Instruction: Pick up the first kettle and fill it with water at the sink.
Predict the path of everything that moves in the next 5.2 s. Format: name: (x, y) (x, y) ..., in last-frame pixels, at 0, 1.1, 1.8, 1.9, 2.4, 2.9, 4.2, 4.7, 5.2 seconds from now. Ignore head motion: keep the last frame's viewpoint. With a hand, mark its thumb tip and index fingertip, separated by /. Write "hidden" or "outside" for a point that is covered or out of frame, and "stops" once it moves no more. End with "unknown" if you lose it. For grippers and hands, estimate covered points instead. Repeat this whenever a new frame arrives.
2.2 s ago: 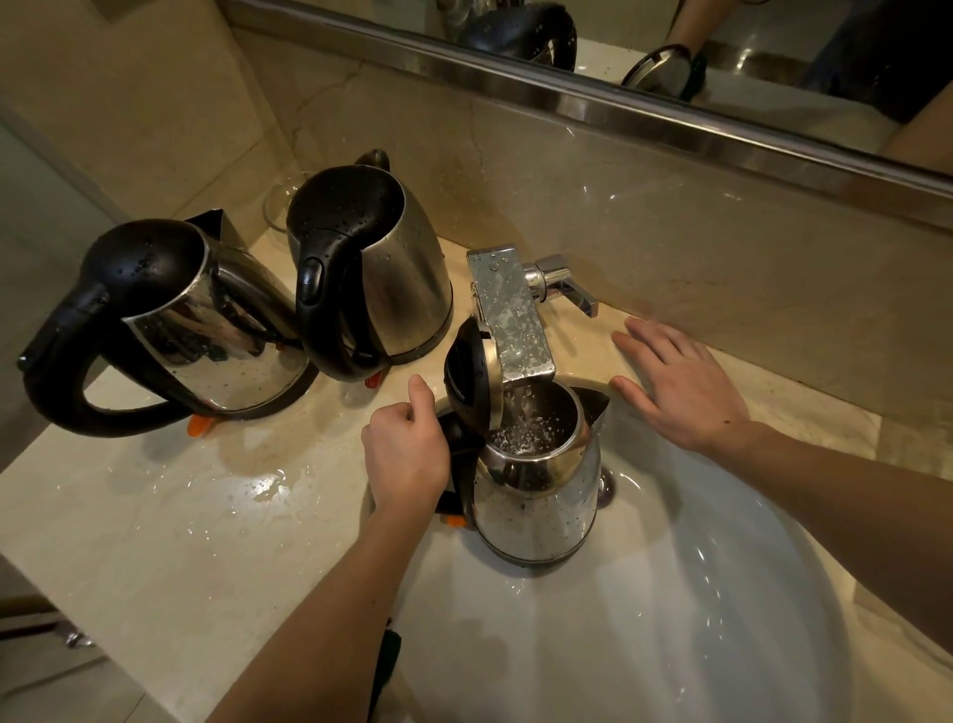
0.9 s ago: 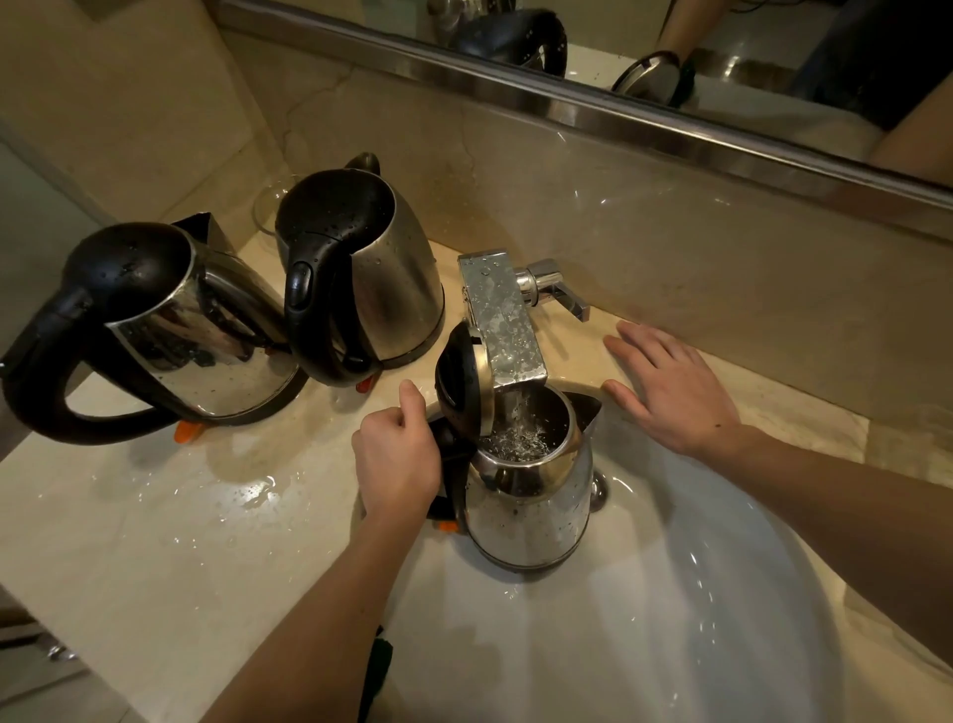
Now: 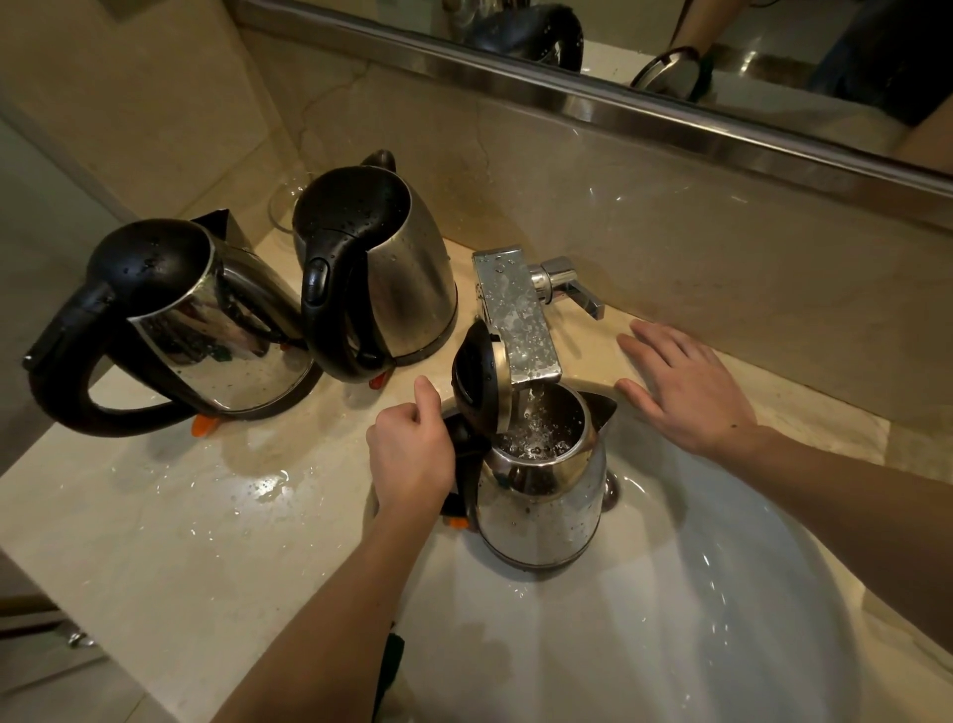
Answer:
shiny steel kettle with black handle: (532, 473) (530, 473) (527, 472) (527, 471) (527, 471) (529, 475) (525, 474) (521, 473) (514, 499)
left hand: (419, 375)/(434, 438) (415, 378)/(432, 440) (412, 378)/(426, 440) (411, 377)/(425, 439) (411, 379)/(425, 442) (417, 377)/(432, 441) (405, 381)/(424, 443) (403, 382)/(423, 446) (415, 415)/(448, 453)
right hand: (621, 374)/(624, 335) (621, 375)/(624, 335) (622, 374)/(624, 336) (622, 373)/(624, 336) (621, 374)/(624, 334) (623, 374)/(624, 337) (577, 329)/(579, 287) (618, 374)/(568, 392) (606, 387)/(552, 404)

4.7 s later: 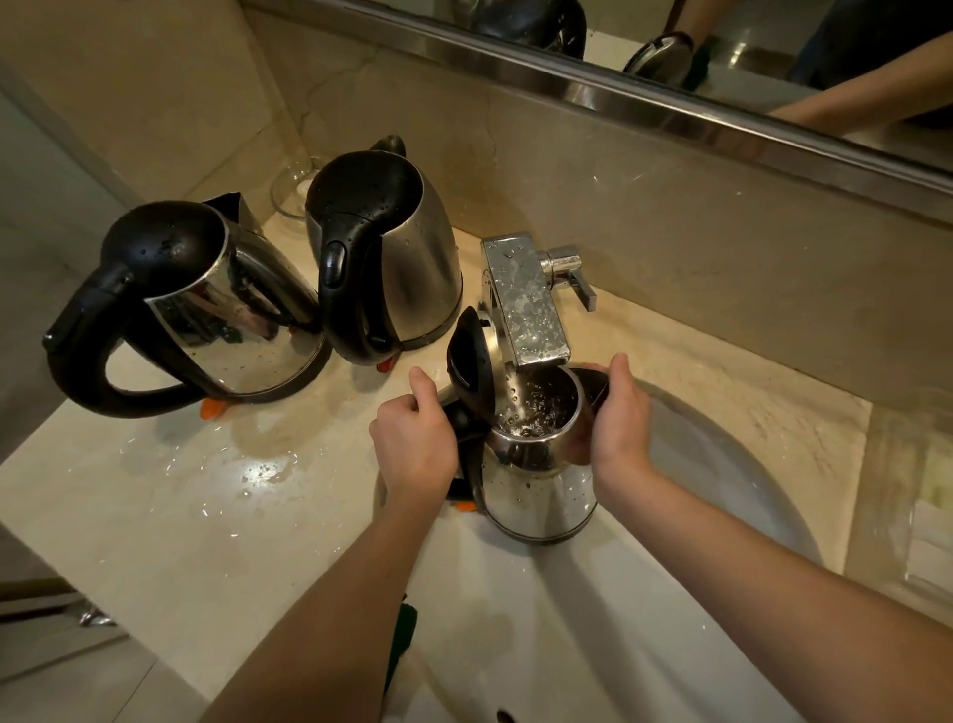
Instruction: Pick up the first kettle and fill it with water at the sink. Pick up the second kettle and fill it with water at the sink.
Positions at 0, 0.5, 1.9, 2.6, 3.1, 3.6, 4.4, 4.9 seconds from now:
shiny steel kettle with black handle: (529, 452) (524, 467) (205, 494) outside (65, 408) (107, 412) (42, 428) (4, 427)
left hand: (415, 364)/(434, 426) (426, 397)/(458, 433) outside outside outside outside outside outside/(56, 320)

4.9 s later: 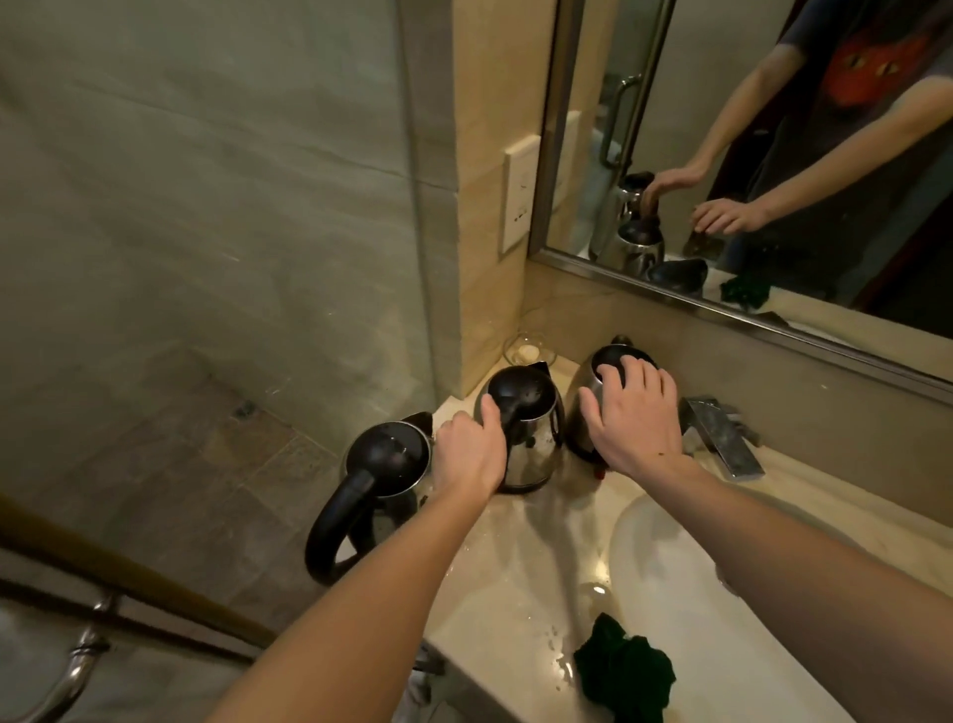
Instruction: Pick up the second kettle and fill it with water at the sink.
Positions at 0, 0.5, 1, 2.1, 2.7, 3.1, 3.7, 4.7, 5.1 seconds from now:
shiny steel kettle with black handle: (521, 425) (525, 425) (539, 453) (652, 558) (766, 602) (742, 571) (727, 539) stops
left hand: (483, 392)/(480, 429) (487, 408)/(497, 437) (504, 407)/(509, 445) (581, 464)/(583, 517) (684, 489)/(677, 533) (665, 478)/(661, 520) (644, 474)/(660, 519) (648, 471)/(653, 510) (646, 471)/(661, 512)
right hand: (587, 386)/(605, 379) (590, 380)/(604, 369) (612, 390)/(625, 377) (780, 467)/(700, 477) (892, 508)/(826, 513) (823, 474)/(775, 481) (791, 442)/(753, 445) (780, 440)/(751, 439) (780, 440)/(753, 438)

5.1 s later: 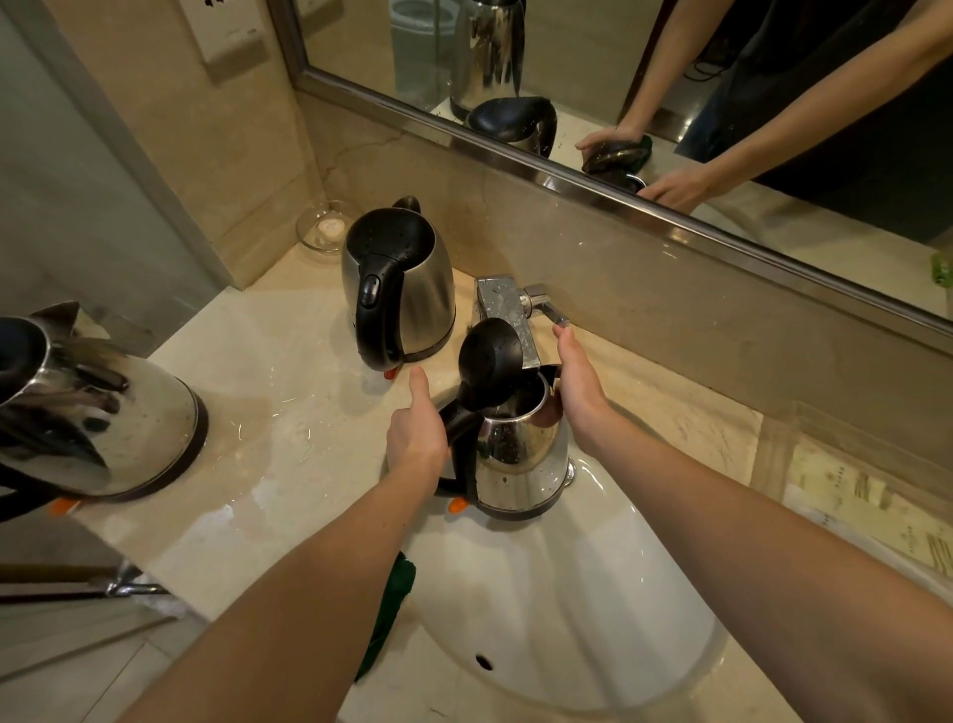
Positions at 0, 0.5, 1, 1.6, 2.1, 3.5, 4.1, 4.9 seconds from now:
left hand: (411, 368)/(442, 413) (408, 385)/(437, 428) (413, 389)/(440, 428) (412, 389)/(442, 427) (424, 386)/(453, 430) stops
right hand: (571, 325)/(558, 324) (560, 340)/(546, 343) (568, 354)/(562, 353) (560, 359)/(550, 357) (564, 365)/(548, 367) (596, 391)/(606, 361) (581, 394)/(595, 350) (575, 404)/(595, 354)

